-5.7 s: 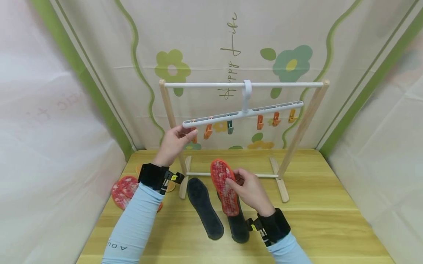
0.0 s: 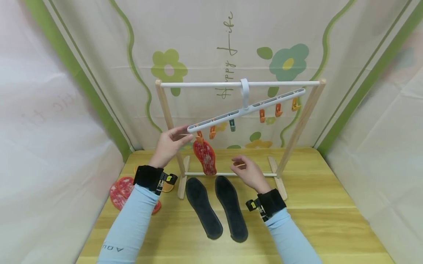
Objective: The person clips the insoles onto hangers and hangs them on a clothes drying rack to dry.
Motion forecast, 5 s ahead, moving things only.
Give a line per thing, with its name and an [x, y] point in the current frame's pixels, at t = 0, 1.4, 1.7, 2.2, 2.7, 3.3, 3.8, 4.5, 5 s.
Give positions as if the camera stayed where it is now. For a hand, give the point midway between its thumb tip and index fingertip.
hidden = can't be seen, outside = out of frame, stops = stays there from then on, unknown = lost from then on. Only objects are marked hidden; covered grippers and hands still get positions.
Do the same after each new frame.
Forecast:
black insole: [204, 208] [204, 208] [204, 208] [204, 208] [205, 206] [206, 208] [206, 209] [198, 201] [207, 185]
left hand: [190, 132] [196, 203] [197, 207] [191, 198] [192, 192] [197, 192] [195, 191] [199, 186] [209, 173]
right hand: [232, 164] [255, 202] [256, 204] [255, 193] [246, 171] [225, 140] [215, 130] [211, 129] [210, 128]

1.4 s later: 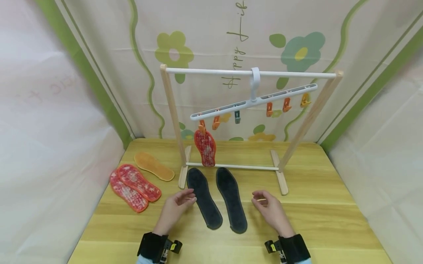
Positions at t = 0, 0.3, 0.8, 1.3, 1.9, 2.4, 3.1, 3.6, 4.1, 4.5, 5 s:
black insole: [204, 198] [204, 198] [204, 198] [204, 200] [205, 201] [204, 202] [200, 194] [211, 178] [215, 167] stops
left hand: [193, 196] [194, 200] [188, 190] [189, 184] [195, 184] [192, 183] [197, 179] [209, 166] [213, 156] stops
right hand: [254, 198] [254, 200] [255, 189] [249, 167] [228, 133] [220, 122] [215, 120] [214, 119] [213, 119] [214, 116] [215, 115]

